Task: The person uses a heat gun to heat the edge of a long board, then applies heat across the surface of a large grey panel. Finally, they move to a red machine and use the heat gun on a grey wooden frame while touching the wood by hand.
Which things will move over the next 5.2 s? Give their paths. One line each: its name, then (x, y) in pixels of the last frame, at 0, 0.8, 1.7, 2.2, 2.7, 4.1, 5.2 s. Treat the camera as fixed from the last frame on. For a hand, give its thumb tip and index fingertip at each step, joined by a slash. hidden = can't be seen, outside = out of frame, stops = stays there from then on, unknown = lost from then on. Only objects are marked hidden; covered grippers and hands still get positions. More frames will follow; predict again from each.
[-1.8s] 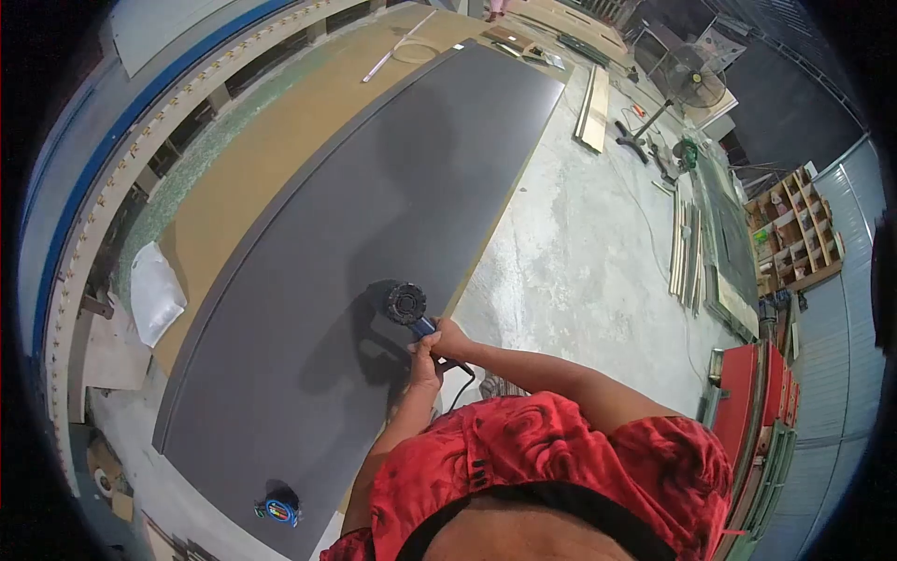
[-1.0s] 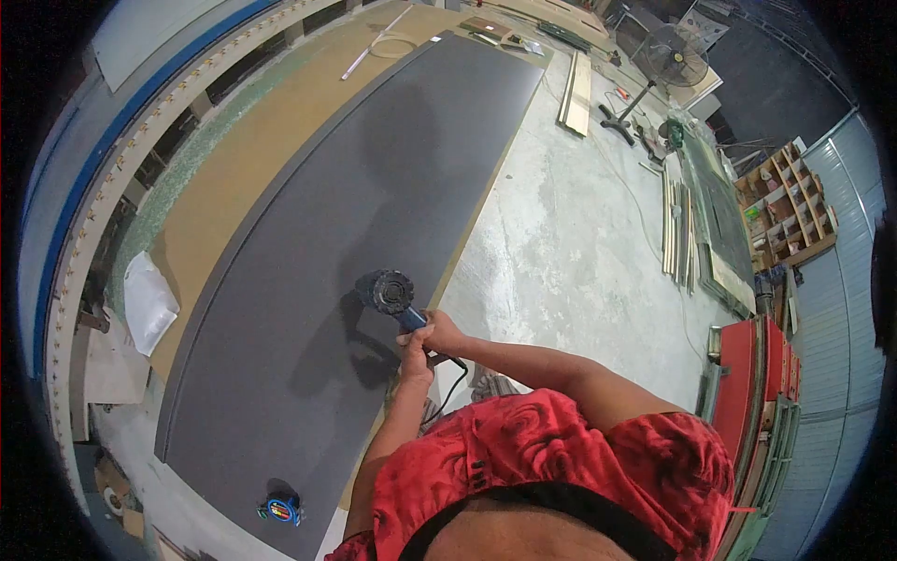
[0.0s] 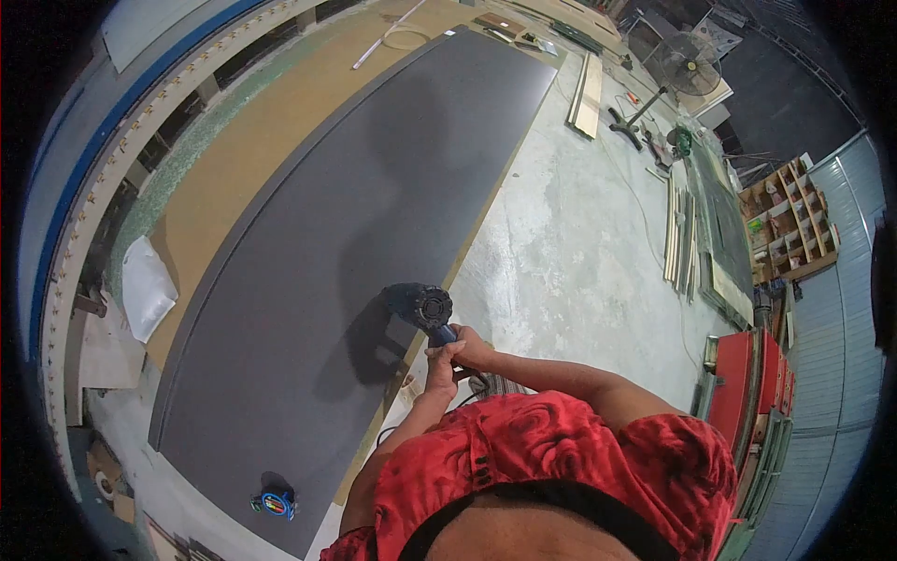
blue corded heat gun: (430, 313) (409, 305) (356, 313) (373, 327) (437, 359) (429, 371) (410, 387)
left hand: (458, 345)/(453, 335) (436, 336)/(432, 330) (386, 338)/(384, 327) (410, 356)/(400, 345) (471, 389)/(459, 374) (464, 400)/(456, 384) (460, 465)/(451, 440)
right hand: (432, 351)/(442, 343) (414, 342)/(422, 335) (365, 349)/(377, 336) (392, 362)/(394, 349) (448, 398)/(450, 384) (447, 400)/(445, 390) (425, 425)/(437, 415)

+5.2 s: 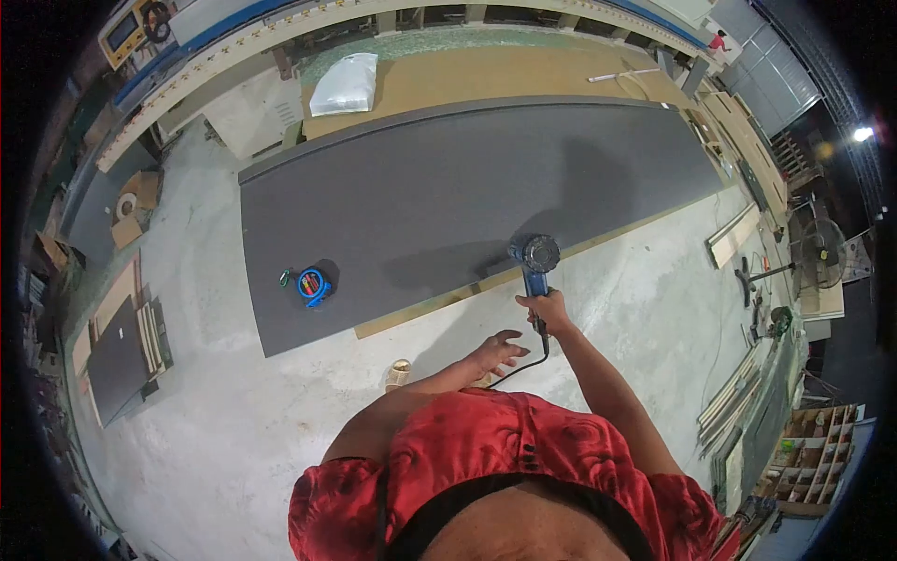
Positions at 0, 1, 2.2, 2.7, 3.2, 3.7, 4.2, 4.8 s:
blue corded heat gun: (534, 261) (402, 225) (392, 260) (411, 305) (414, 320) (429, 376) (450, 412) (286, 402)
left hand: (522, 348)/(519, 336) (412, 282)/(416, 269) (394, 333)/(395, 303) (396, 353)/(404, 338) (393, 366)/(400, 353) (403, 413)/(407, 398) (373, 437)/(371, 420) (252, 420)/(257, 421)
right hand: (519, 300)/(532, 301) (394, 260)/(406, 270) (391, 298)/(398, 300) (403, 346)/(417, 346) (403, 361)/(417, 362) (419, 418)/(432, 415) (434, 450)/(448, 446) (280, 439)/(292, 439)

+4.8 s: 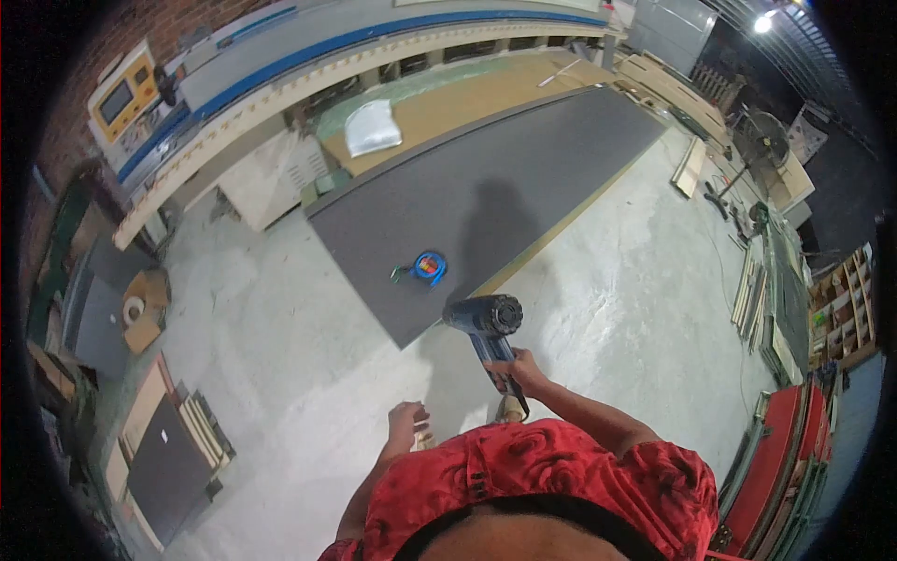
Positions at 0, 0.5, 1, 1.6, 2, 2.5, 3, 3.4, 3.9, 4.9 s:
blue corded heat gun: (486, 323) (416, 339) (406, 335) (406, 342) (417, 343) (496, 399) (625, 516) outside outside outside
left hand: (418, 404)/(420, 406) (392, 427)/(395, 417) (391, 426)/(391, 414) (376, 431)/(380, 419) (395, 432)/(399, 432) (430, 442)/(430, 435) (503, 466)/(503, 461) (563, 493)/(560, 488) outside outside
right hand: (489, 365)/(496, 365) (419, 379)/(429, 377) (407, 374)/(420, 375) (406, 383)/(420, 383) (411, 382)/(426, 380) (480, 436)/(490, 439) (599, 523)/(593, 531) outside outside outside

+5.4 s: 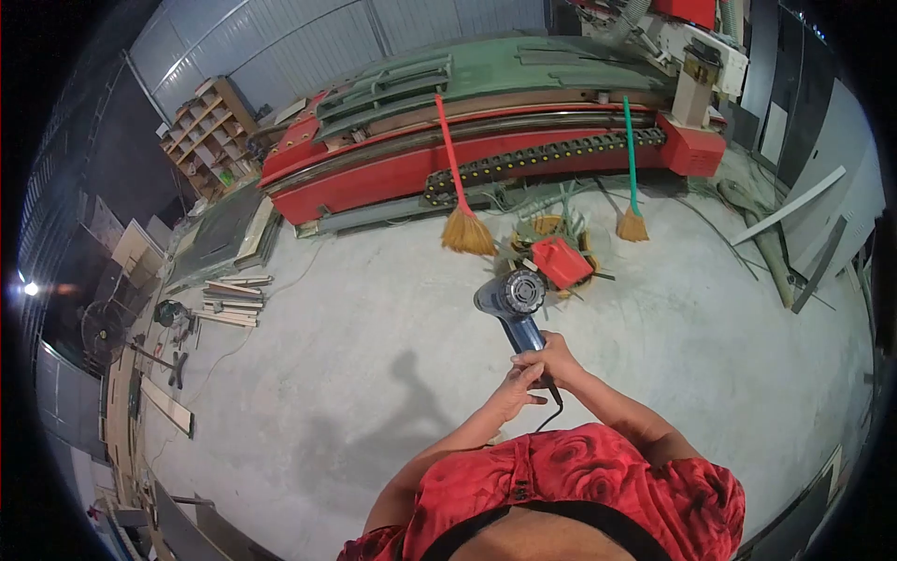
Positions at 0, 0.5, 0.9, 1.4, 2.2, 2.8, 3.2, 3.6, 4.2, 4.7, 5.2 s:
blue corded heat gun: (513, 303) (452, 229) (428, 183) (420, 158) (383, 111) (417, 72) (422, 61) (424, 60) (423, 62) (403, 65) (400, 68)
left hand: (538, 365)/(544, 362) (466, 276)/(478, 280) (436, 215)/(445, 225) (418, 179)/(427, 185) (374, 128)/(383, 134) (409, 85)/(414, 92) (415, 71)/(423, 77) (415, 68)/(421, 75) (415, 71)/(420, 78) (397, 73)/(405, 80) (394, 75)/(402, 81)
right hand: (518, 360)/(527, 349) (447, 274)/(461, 266) (422, 212)/(431, 209) (412, 184)/(422, 183) (370, 133)/(383, 132) (405, 87)/(412, 88) (414, 75)/(421, 77) (417, 75)/(424, 76) (414, 76)/(422, 78) (396, 79)/(404, 80) (396, 82)/(403, 83)

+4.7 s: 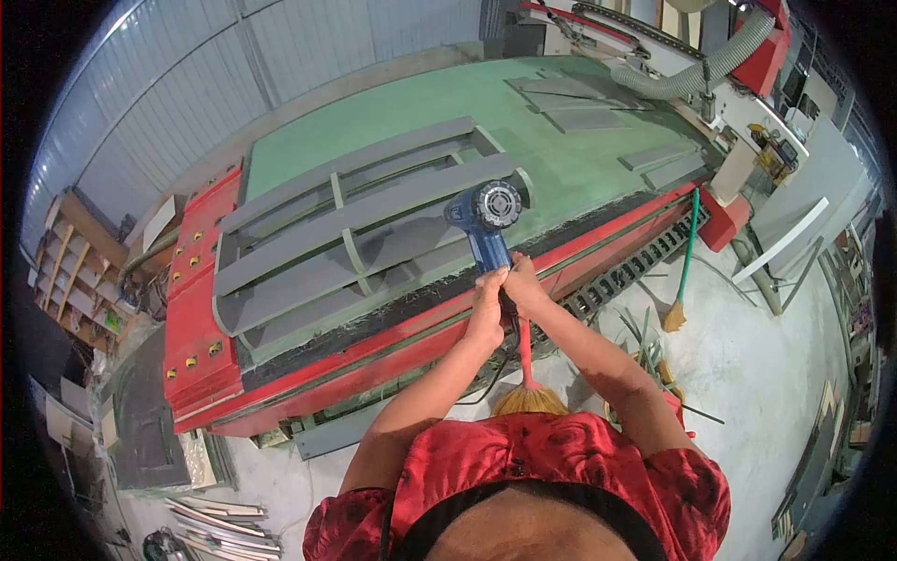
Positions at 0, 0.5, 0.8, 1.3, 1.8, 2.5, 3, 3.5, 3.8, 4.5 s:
blue corded heat gun: (485, 219) (473, 226) (474, 227) (426, 236) (391, 245) (371, 219) (352, 211) (359, 215) (392, 196) (437, 183)
left hand: (499, 269)/(507, 275) (488, 273)/(500, 280) (487, 275)/(503, 286) (447, 285)/(458, 285) unknown
right hand: (482, 276)/(491, 264) (474, 280)/(483, 272) (474, 282)/(483, 275) (438, 289)/(443, 280) (405, 302)/(411, 291) (384, 278)/(392, 265) (364, 269)/(374, 259) (362, 270)/(378, 255) (390, 256)/(405, 238) (434, 237)/(447, 227)

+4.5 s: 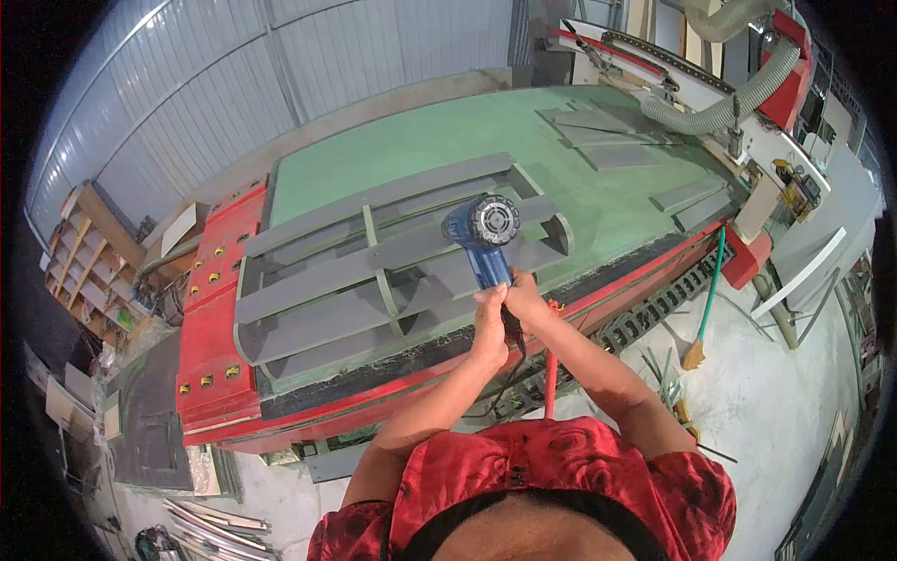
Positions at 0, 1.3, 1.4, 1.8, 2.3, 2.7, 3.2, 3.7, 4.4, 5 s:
blue corded heat gun: (484, 234) (580, 211) (577, 212) (580, 214) (554, 222) (442, 249) (362, 277) (368, 281) (352, 279) (320, 291)
left hand: (499, 289)/(507, 291) (533, 313)/(535, 305) (532, 314)/(535, 307) (546, 318)/(546, 311) (540, 318)/(537, 307) (453, 338)/(457, 314) (371, 347)/(392, 340) (379, 340)/(402, 340) (346, 342)/(382, 346) (318, 345)/(353, 348)
right hand: (479, 292)/(491, 280) (571, 258)/(577, 254) (569, 260)/(576, 254) (570, 258)/(575, 256) (548, 274)/(556, 267) (439, 311)/(449, 301) (360, 339)/(374, 324) (365, 338)/(379, 328) (348, 340)/(360, 329) (319, 347)/(336, 330)

